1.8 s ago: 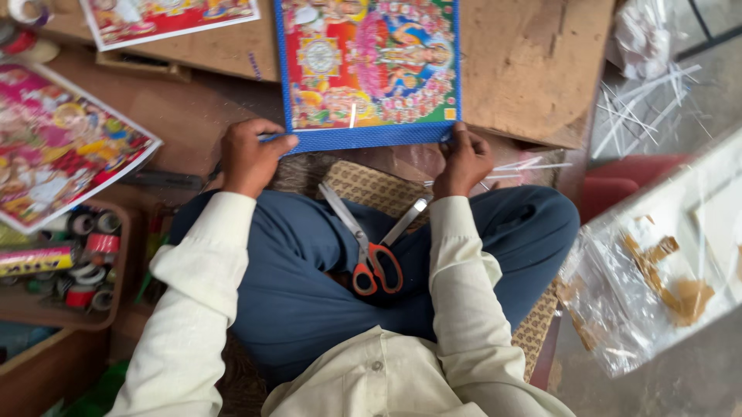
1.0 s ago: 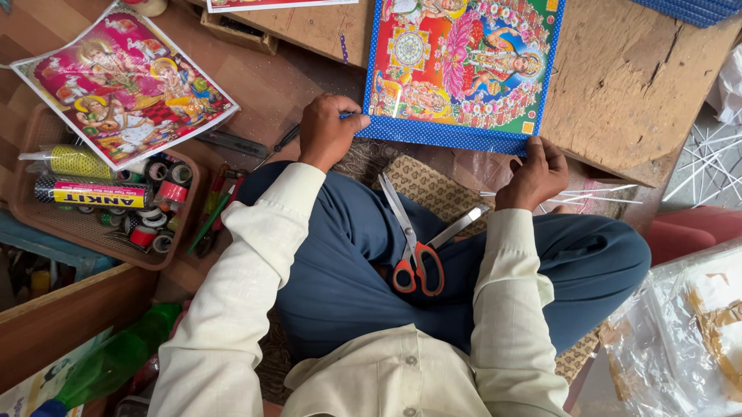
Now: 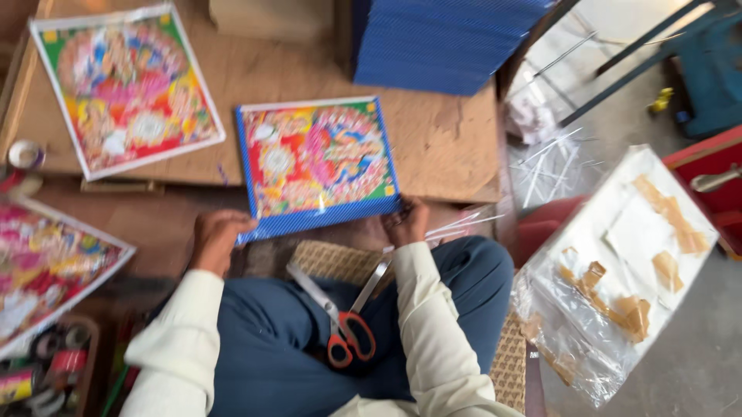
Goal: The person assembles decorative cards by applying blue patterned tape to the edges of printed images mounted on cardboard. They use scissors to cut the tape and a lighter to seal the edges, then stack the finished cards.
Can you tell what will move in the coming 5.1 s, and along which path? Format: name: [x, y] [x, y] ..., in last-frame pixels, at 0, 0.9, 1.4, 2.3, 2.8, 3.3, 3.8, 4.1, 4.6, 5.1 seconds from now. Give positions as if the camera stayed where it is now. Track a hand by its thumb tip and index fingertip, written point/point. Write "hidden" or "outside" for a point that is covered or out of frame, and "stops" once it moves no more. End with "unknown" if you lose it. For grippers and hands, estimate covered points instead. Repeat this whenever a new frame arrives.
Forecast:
deity picture card with blue taped border: [318, 162] [324, 156] [332, 152] [332, 152] [332, 152] [332, 152] [332, 152] [332, 152] [333, 154] [321, 175]
orange-handled scissors: [337, 319] [337, 319] [337, 319] [317, 322] [296, 279] [298, 279] [334, 307] [334, 328] [335, 322] [335, 322]
small roll of blue patterned tape: [240, 235] [260, 230] [270, 227] [271, 233] [272, 232] [273, 231] [234, 184] [224, 156] [212, 158] [207, 156]
left hand: [254, 223]/[251, 219] [262, 216]/[263, 216] [273, 213]/[276, 215] [282, 213]/[281, 218] [278, 214]/[281, 219] [278, 216]/[282, 218] [246, 186]/[238, 174] [222, 160]/[221, 128] [230, 166]/[200, 143] [260, 195]/[172, 173]
right hand: [406, 190]/[404, 192] [391, 183]/[399, 194] [275, 208]/[301, 198] [322, 328]/[318, 331] [292, 284]/[288, 284] [292, 291]/[292, 280] [339, 340]/[341, 312] [328, 315]/[335, 276] [346, 187]/[348, 181] [401, 202]/[398, 185]

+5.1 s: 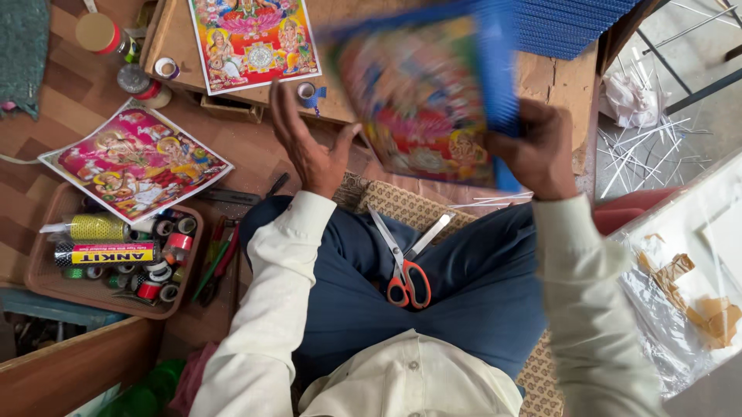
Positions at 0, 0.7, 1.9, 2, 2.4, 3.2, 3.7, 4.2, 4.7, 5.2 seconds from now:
deity picture card with blue taped border: [420, 98] [397, 150] [402, 151] [402, 151] [403, 149] [412, 151] [405, 151] [405, 152] [408, 149] [401, 150]
left hand: [353, 125]/[288, 92] [341, 136]/[336, 125] [332, 121]/[329, 133] [331, 120]/[327, 134] [337, 120]/[336, 132] [339, 121]/[337, 134] [339, 128]/[336, 134] [318, 123]/[318, 116] [389, 145]/[391, 145] [347, 141]/[333, 130]
right hand: [484, 141]/[484, 125] [422, 149]/[417, 130] [488, 140]/[486, 148] [488, 141]/[487, 149] [471, 148]/[490, 130] [369, 170]/[356, 141] [425, 153]/[425, 141] [424, 156]/[423, 144] [425, 151]/[427, 140] [467, 152]/[473, 143]

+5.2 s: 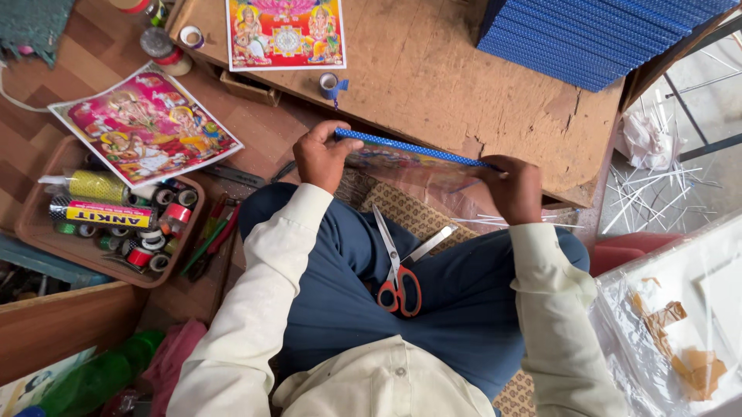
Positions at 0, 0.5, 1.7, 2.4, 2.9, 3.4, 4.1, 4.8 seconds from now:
deity picture card with blue taped border: [412, 159] [418, 156] [441, 138] [414, 123] stops
small roll of blue patterned tape: [329, 83] [329, 83] [330, 85] [346, 123] [397, 175] [401, 194] [324, 178] [326, 175]
left hand: [358, 141]/[346, 129] [352, 131]/[342, 118] [336, 105]/[330, 85] [350, 131]/[347, 129] [399, 183]/[398, 176] [410, 209]/[398, 200] [351, 185]/[322, 184] [345, 175]/[336, 173]
right hand: [477, 170]/[484, 162] [483, 172]/[497, 156] [509, 171]/[497, 169] [469, 169]/[462, 171] [435, 194]/[431, 185] [423, 194]/[421, 194] [483, 187]/[482, 194] [488, 182]/[484, 190]

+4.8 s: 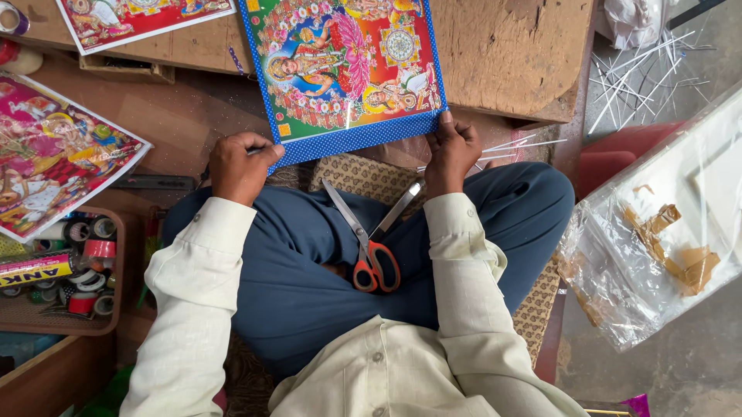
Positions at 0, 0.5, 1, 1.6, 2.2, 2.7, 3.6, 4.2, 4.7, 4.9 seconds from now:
deity picture card with blue taped border: [344, 64] [344, 64] [345, 61] [348, 61] [349, 61] [349, 61] [354, 57] [369, 44] stops
orange-handled scissors: [365, 242] [365, 242] [365, 242] [365, 242] [365, 242] [365, 242] [365, 242] [365, 242] [351, 240] [348, 241]
small roll of blue patterned tape: [260, 153] [258, 152] [262, 150] [265, 148] [264, 147] [270, 157] [279, 155] [304, 146] [305, 146] [302, 152]
left hand: [281, 149]/[271, 149] [281, 148]/[274, 149] [284, 148]/[273, 146] [284, 142]/[276, 145] [283, 142]/[275, 146] [281, 144]/[277, 146] [290, 141]/[291, 141] [314, 129]/[314, 131] stops
right hand: [451, 114]/[448, 123] [450, 112]/[449, 123] [450, 108]/[454, 104] [451, 109]/[456, 101] [450, 106]/[453, 102] [455, 105]/[447, 102] [368, 113]/[395, 109] [347, 218]/[358, 212] [356, 259]/[366, 233] [350, 254]/[347, 245]

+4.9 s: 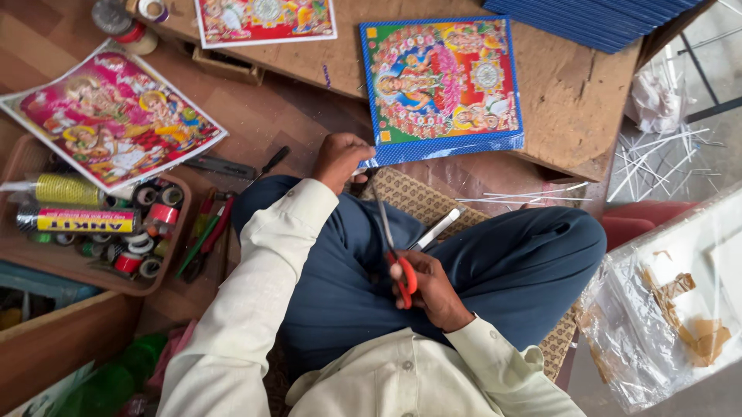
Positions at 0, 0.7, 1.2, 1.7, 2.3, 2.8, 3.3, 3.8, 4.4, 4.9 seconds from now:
deity picture card with blue taped border: [441, 88] [441, 88] [441, 88] [441, 88] [443, 86] [444, 88] [491, 62] [406, 139] stops
orange-handled scissors: [393, 253] [387, 210] [385, 211] [398, 251] [399, 245] stops
small roll of blue patterned tape: [362, 167] [359, 166] [357, 160] [332, 149] [304, 136] stops
left hand: [373, 149]/[370, 152] [371, 150]/[373, 151] [363, 149]/[365, 148] [314, 121]/[302, 101] [368, 148]/[364, 137] [371, 174]/[369, 147] [385, 121]/[322, 71] [379, 161]/[364, 106] [410, 132]/[400, 127] [413, 120]/[400, 117]
right hand: [393, 266]/[385, 259] [381, 225]/[378, 211] [374, 232]/[377, 214] [404, 256]/[406, 227] [445, 129]/[440, 123] [439, 128]/[442, 121] [502, 128]/[505, 117] [437, 139]/[425, 130] [420, 142]/[430, 132] [437, 133]/[446, 112]

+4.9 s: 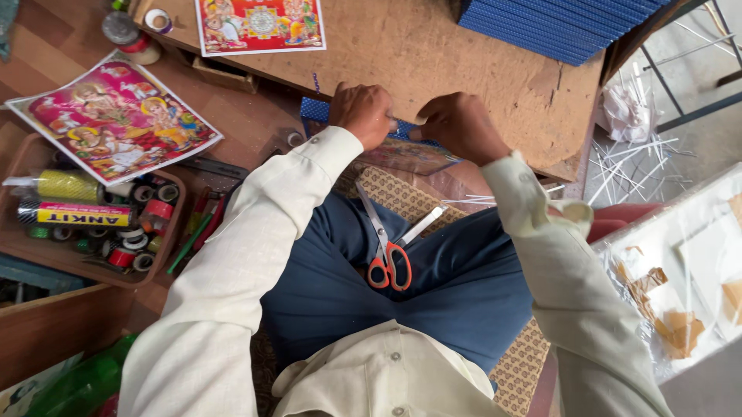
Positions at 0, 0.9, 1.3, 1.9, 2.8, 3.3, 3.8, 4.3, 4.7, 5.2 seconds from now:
deity picture card with blue taped border: [392, 139] [395, 142] [394, 135] [387, 136] [394, 140] [397, 141] [400, 146] [389, 140] [385, 134] [406, 117]
left hand: [395, 125]/[383, 122] [397, 125]/[383, 122] [399, 122]/[387, 112] [318, 80]/[309, 102] [324, 100]/[318, 107] [323, 103]/[319, 104] [336, 129]/[343, 109] [332, 121]/[326, 117] [321, 112]/[306, 93] [322, 37]/[320, 36]
right hand: [417, 136]/[425, 117] [470, 133]/[465, 141] [456, 140]/[472, 124] [394, 157]/[395, 133] [353, 137]/[349, 119] [356, 127]/[352, 115] [354, 134]/[352, 120] [460, 151]/[464, 141] [446, 153]/[469, 137] [527, 108]/[536, 92]

